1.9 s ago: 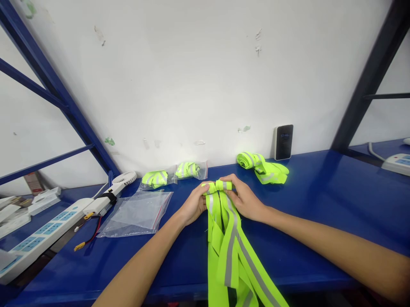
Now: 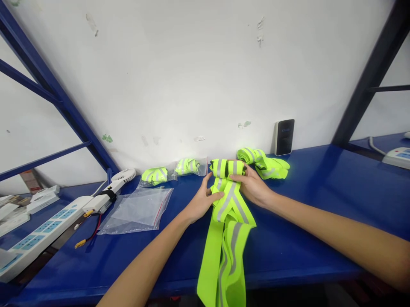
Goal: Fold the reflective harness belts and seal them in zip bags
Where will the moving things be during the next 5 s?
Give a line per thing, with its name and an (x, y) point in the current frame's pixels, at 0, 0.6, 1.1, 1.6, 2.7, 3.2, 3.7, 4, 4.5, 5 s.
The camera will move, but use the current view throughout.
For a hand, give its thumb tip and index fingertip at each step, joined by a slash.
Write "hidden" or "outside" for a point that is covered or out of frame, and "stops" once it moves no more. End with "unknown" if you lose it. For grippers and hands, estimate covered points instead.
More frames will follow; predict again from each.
neon yellow reflective harness belt: (228, 213) (222, 215) (220, 217) (218, 221) (220, 199) (225, 201) (221, 203) (223, 203) stops
left hand: (224, 191)/(214, 173) (221, 190)/(222, 184) (226, 197)/(225, 190) (222, 200)/(222, 187) (211, 180)/(209, 169) (218, 186)/(211, 170) (215, 185)/(210, 171) (217, 186)/(214, 171) (216, 183)/(216, 174) (219, 185)/(216, 172)
right hand: (230, 176)/(229, 163) (229, 180)/(222, 168) (235, 188)/(217, 179) (231, 202)/(220, 196) (220, 190)/(226, 193) (220, 191)/(216, 181) (222, 192)/(215, 180) (219, 195)/(215, 190) (221, 204)/(214, 192) (222, 190)/(214, 186)

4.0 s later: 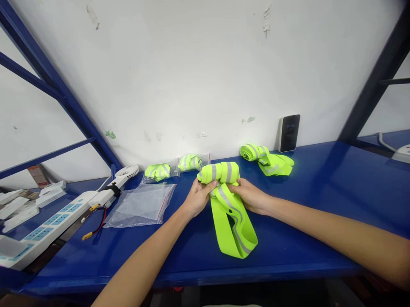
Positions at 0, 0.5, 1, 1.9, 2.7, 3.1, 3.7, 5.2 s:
neon yellow reflective harness belt: (225, 199) (226, 201) (227, 199) (222, 196) (223, 191) (220, 194) (221, 184) (220, 181)
left hand: (220, 182)/(216, 167) (219, 179)/(218, 170) (222, 181)/(218, 168) (217, 182)/(213, 170) (221, 186)/(223, 176) (223, 188)/(224, 179) (224, 186)/(221, 175) (229, 196)/(221, 176)
right hand: (221, 191)/(217, 186) (223, 200)/(216, 188) (225, 186)/(217, 182) (230, 178)/(224, 168) (229, 175)/(226, 164) (225, 184)/(223, 167) (229, 178)/(229, 163) (225, 179)/(228, 163)

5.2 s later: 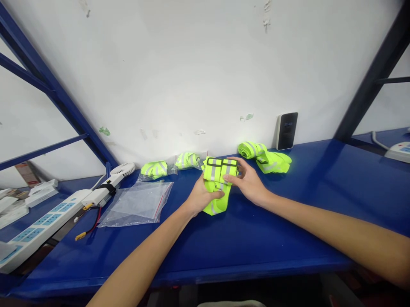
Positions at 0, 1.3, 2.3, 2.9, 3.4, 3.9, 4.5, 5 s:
left hand: (227, 193)/(219, 174) (227, 189)/(226, 179) (222, 187)/(218, 176) (214, 180)/(210, 165) (215, 192)/(213, 172) (217, 178)/(214, 172) (216, 180)/(213, 174) (216, 181)/(214, 169)
right hand: (224, 177)/(227, 160) (224, 179)/(226, 161) (229, 186)/(218, 176) (232, 192)/(218, 176) (222, 183)/(216, 174) (219, 182)/(218, 173) (218, 188)/(221, 176) (219, 192)/(218, 178)

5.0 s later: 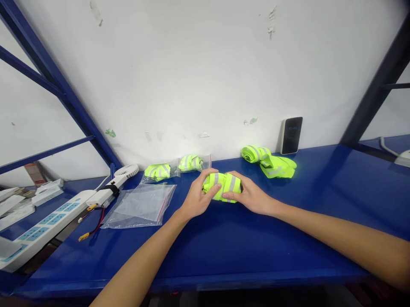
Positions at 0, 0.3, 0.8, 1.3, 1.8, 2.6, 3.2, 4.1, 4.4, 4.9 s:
neon yellow reflective harness belt: (222, 187) (222, 186) (222, 188) (222, 189) (223, 188) (227, 196) (238, 175) (232, 183) (231, 186) (233, 187)
clear zip bag: (140, 206) (140, 206) (140, 206) (140, 206) (140, 206) (140, 206) (140, 206) (138, 204) (173, 193) (201, 194)
left hand: (219, 184)/(217, 172) (222, 186)/(219, 178) (223, 188)/(217, 185) (223, 192)/(217, 184) (224, 190)/(217, 188) (224, 193)/(225, 180) (174, 182)/(160, 190) (172, 185)/(165, 188) (190, 177)/(188, 184) (223, 198)/(219, 198)
right hand: (222, 195)/(222, 181) (223, 196)/(222, 180) (222, 198)/(221, 180) (223, 199)/(219, 181) (221, 201)/(221, 182) (224, 208)/(226, 193) (234, 176)/(235, 173) (229, 184)/(228, 177) (228, 186)/(225, 176) (232, 183)/(228, 176)

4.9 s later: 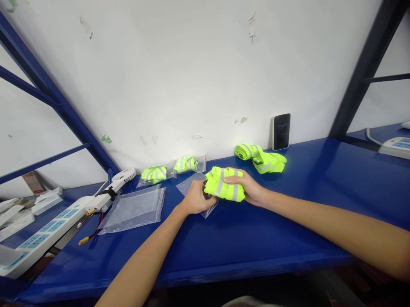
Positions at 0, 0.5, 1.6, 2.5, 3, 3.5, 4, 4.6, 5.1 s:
clear zip bag: (195, 193) (188, 194) (191, 185) (193, 189) (193, 189) (196, 187) (196, 184) stops
left hand: (216, 196)/(213, 196) (207, 190)/(204, 199) (221, 203)/(214, 166) (221, 198)/(216, 170) (225, 202)/(225, 176) (222, 204)/(224, 175) (220, 197)/(223, 172) (223, 197)/(224, 173) (223, 196)/(222, 174)

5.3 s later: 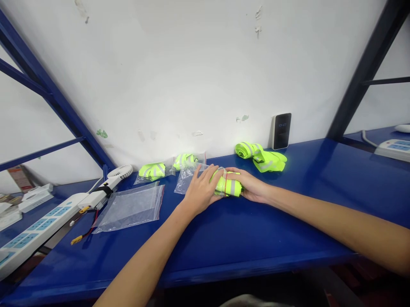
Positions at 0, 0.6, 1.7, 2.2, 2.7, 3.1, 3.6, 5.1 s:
neon yellow reflective harness belt: (225, 185) (219, 182) (213, 185) (209, 182) (187, 188) (210, 193) (214, 193) (215, 176)
clear zip bag: (199, 181) (193, 187) (192, 189) (191, 190) (196, 191) (209, 187) (211, 186) (215, 177)
left hand: (223, 193)/(224, 172) (214, 193)/(216, 174) (218, 191)/(216, 179) (213, 187)/(213, 175) (217, 192)/(225, 185) (188, 160)/(201, 159) (199, 167)/(199, 161) (210, 179)/(211, 184)
right hand: (223, 176)/(222, 170) (231, 188)/(220, 166) (225, 191)/(216, 179) (225, 195)/(212, 183) (221, 208)/(211, 199) (227, 175)/(226, 152) (223, 173)/(222, 173) (222, 177)/(228, 185)

